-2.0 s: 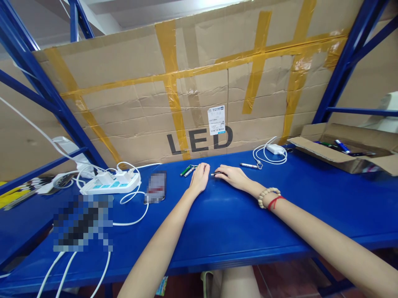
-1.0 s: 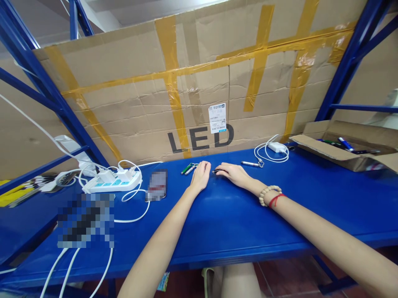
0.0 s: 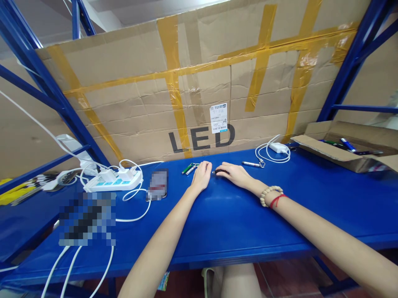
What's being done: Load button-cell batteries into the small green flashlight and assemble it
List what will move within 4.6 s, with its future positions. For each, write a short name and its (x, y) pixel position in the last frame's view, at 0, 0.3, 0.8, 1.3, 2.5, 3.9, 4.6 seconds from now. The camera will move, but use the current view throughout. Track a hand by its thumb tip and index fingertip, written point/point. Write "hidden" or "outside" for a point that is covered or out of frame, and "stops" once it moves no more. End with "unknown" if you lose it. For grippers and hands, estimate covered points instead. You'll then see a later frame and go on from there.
black mini flashlight: (218, 172) (219, 173) (219, 173) (218, 172) (215, 171) (204, 166) (200, 167)
silver mini flashlight: (251, 164) (251, 164) (251, 164) (251, 164) (251, 164) hidden (236, 165)
left hand: (210, 163)/(213, 167) (210, 163)/(213, 167) (210, 163)/(213, 167) (209, 164)/(213, 167) (216, 171)/(216, 172) (203, 172)/(203, 167) (202, 170)/(202, 169)
right hand: (217, 172)/(214, 172) (217, 173)/(215, 173) (217, 174)/(215, 173) (217, 173)/(214, 173) (219, 171)/(216, 172) (236, 163)/(242, 156) (235, 165)/(237, 166)

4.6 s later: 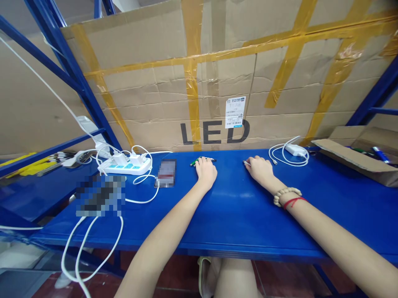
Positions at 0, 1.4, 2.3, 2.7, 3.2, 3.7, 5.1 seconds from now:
black mini flashlight: (210, 160) (198, 163) stops
silver mini flashlight: (248, 162) (228, 163) (229, 167) stops
left hand: (211, 164)/(211, 163) (227, 164)/(226, 164) (222, 159)/(222, 164) (222, 159)/(222, 165) (216, 156)/(219, 163) (216, 156)/(220, 163) (228, 164)/(226, 166)
right hand: (246, 162)/(248, 164) (227, 167)/(222, 161) (227, 170)/(224, 168) (226, 169)/(224, 167) (226, 169)/(225, 168) (225, 170)/(226, 170) (228, 168)/(224, 165)

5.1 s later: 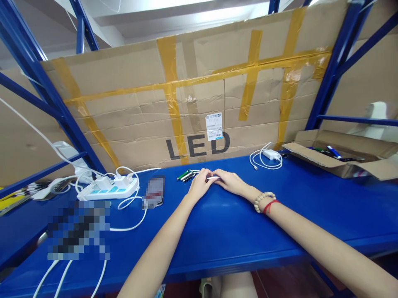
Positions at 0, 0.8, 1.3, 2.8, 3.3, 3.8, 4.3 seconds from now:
left hand: (214, 176)/(212, 178) (214, 181)/(212, 180) (209, 175)/(213, 175) (207, 171)/(211, 173) (209, 174)/(211, 170) (210, 173)/(209, 182) (210, 175)/(210, 179)
right hand: (214, 180)/(210, 177) (221, 176)/(219, 176) (216, 175)/(217, 177) (216, 172)/(212, 173) (214, 176)/(213, 176) (213, 181)/(212, 178) (212, 182)/(209, 178)

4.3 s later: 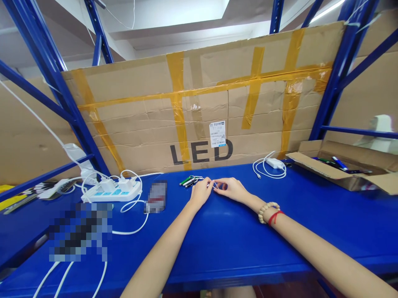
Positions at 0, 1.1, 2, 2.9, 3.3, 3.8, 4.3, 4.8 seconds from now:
silver flashlight end cap with clip: hidden hidden (217, 176) (218, 176) (230, 177) (225, 180) stops
right hand: (215, 189)/(212, 185) (215, 190)/(216, 194) (217, 178)/(211, 178) (218, 175)/(214, 177) (227, 176)/(226, 176) (217, 179)/(216, 180) (217, 179)/(216, 181) (224, 182)/(224, 184)

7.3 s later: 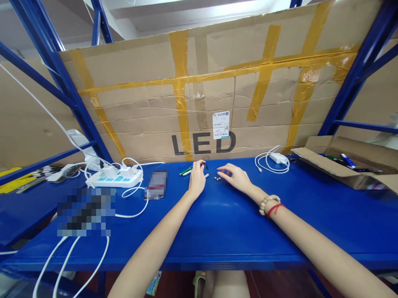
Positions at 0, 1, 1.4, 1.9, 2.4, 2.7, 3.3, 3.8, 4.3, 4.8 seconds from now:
black mini flashlight: (202, 166) (212, 172) (216, 176) (217, 177) (217, 179) (218, 178) (213, 171) (212, 171) (216, 172) (217, 173)
black flashlight end cap with clip: hidden (217, 172) hidden hidden hidden hidden (218, 165) (229, 161) (226, 164) (223, 170)
left hand: (202, 166)/(206, 163) (213, 169)/(213, 174) (210, 169)/(211, 179) (211, 170)/(211, 179) (212, 172)/(212, 182) (213, 171)/(213, 182) (210, 169)/(212, 177) (210, 168)/(211, 177) (215, 171)/(214, 175) (217, 175)/(218, 174)
right hand: (219, 173)/(218, 171) (219, 169)/(218, 175) (212, 180)/(211, 175) (214, 179)/(211, 177) (213, 181)/(214, 182) (214, 178)/(216, 183) (219, 168)/(215, 168) (229, 162)/(225, 161) (227, 165)/(224, 165) (218, 171)/(216, 172)

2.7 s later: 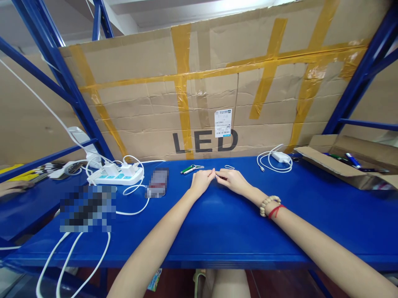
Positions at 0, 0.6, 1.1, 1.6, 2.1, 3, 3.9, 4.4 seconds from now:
black mini flashlight: (220, 176) (215, 169) (214, 169) (218, 170) (218, 171) (217, 175) (217, 178) (216, 179)
black flashlight end cap with clip: hidden (220, 164) (231, 159) (228, 163) (225, 169) (226, 165) (228, 167) (231, 169)
left hand: (214, 170)/(214, 180) (212, 167)/(213, 175) (211, 167)/(213, 175) (216, 169)/(216, 173) (218, 173)/(219, 173) (220, 176)/(219, 176) stops
right hand: (216, 177)/(217, 182) (221, 166)/(216, 166) (231, 161)/(227, 159) (228, 164)/(225, 164) (220, 169)/(218, 170) (225, 164)/(223, 165) (228, 167)/(228, 169) (231, 169)/(231, 171)

